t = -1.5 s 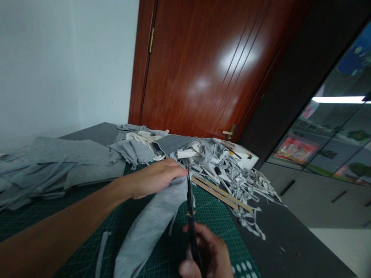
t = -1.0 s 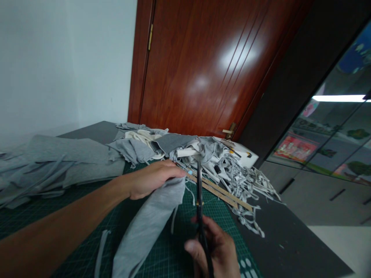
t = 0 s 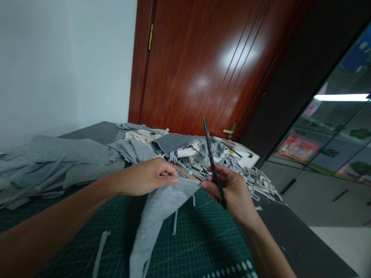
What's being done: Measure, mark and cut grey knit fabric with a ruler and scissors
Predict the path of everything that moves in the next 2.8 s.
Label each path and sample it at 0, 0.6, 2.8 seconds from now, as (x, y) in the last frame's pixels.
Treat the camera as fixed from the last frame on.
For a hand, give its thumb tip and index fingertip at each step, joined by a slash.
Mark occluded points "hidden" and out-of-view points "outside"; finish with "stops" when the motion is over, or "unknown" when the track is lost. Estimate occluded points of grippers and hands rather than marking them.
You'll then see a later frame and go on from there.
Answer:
black scissors: (213, 170) (194, 188) hidden
grey knit fabric piece: (159, 208) (179, 204) (168, 165)
left hand: (183, 184)/(169, 191) (182, 178)/(185, 172) (163, 175)/(166, 139)
right hand: (197, 185)/(206, 172) (185, 196)/(188, 196) unknown

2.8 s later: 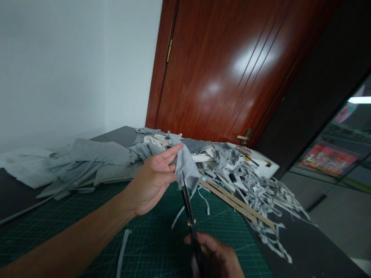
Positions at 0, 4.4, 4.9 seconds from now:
grey knit fabric piece: (187, 170) (192, 172) (194, 175)
left hand: (183, 179)/(184, 144) (190, 178)/(189, 153) (192, 180)/(187, 152)

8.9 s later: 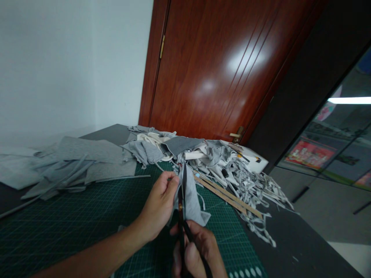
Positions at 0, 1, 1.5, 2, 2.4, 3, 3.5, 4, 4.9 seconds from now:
black scissors: (181, 210) (181, 209) (184, 205) (183, 203) (182, 198) (196, 188) (207, 177) (203, 161) (203, 174)
grey knit fabric piece: (192, 197) (192, 197) (193, 197) (194, 197) (189, 192) (184, 221) (171, 163) (177, 179) (165, 168)
left hand: (181, 176)/(179, 183) (178, 178)/(178, 186) (181, 180)/(180, 189) (181, 180)/(179, 190) (177, 179)/(174, 186) (197, 210)/(198, 213) (164, 160)/(169, 146) (180, 176)/(182, 168) (175, 182)/(180, 161)
right hand: (186, 245)/(168, 238) (187, 246)/(164, 241) (199, 223)/(171, 231) (194, 221)/(174, 223) (182, 202)/(175, 223) (203, 185)/(190, 198) (199, 174)/(198, 182) (187, 166)/(198, 165) (196, 175)/(195, 182)

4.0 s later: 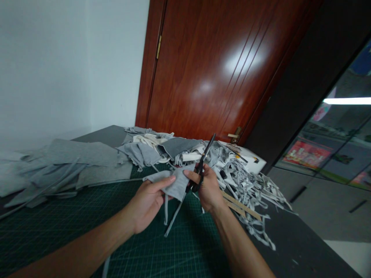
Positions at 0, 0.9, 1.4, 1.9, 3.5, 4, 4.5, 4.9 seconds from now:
black scissors: (201, 164) (201, 177) hidden hidden (179, 209) (178, 213) (177, 215) (179, 212)
grey knit fabric piece: (174, 183) (161, 172) (146, 154) (147, 155) hidden (151, 169) (152, 169) (156, 172)
left hand: (177, 179)/(179, 171) (171, 186)/(177, 164) (158, 165)/(158, 135) (164, 168)/(159, 134) unknown
right hand: (184, 170)/(195, 167) (193, 179)/(193, 185) unknown

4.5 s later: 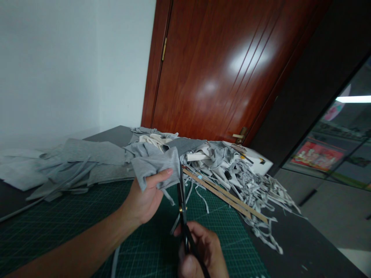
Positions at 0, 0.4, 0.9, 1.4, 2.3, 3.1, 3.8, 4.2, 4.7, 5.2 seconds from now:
left hand: (178, 167)/(170, 147) (182, 172)/(177, 154) (182, 175)/(177, 156) (181, 174)/(176, 154) (184, 179)/(179, 163) (179, 167)/(173, 154) (175, 169)/(167, 152) (177, 171)/(169, 158) (180, 174)/(172, 160) (178, 177)/(167, 164)
right hand: (183, 263)/(176, 233) (183, 256)/(174, 233) (177, 256)/(174, 235) (178, 259)/(175, 236) (175, 255)/(175, 234) (172, 265)/(171, 234) (171, 264)/(169, 235) (171, 264)/(168, 234) (171, 257)/(167, 237) (169, 262)/(168, 236)

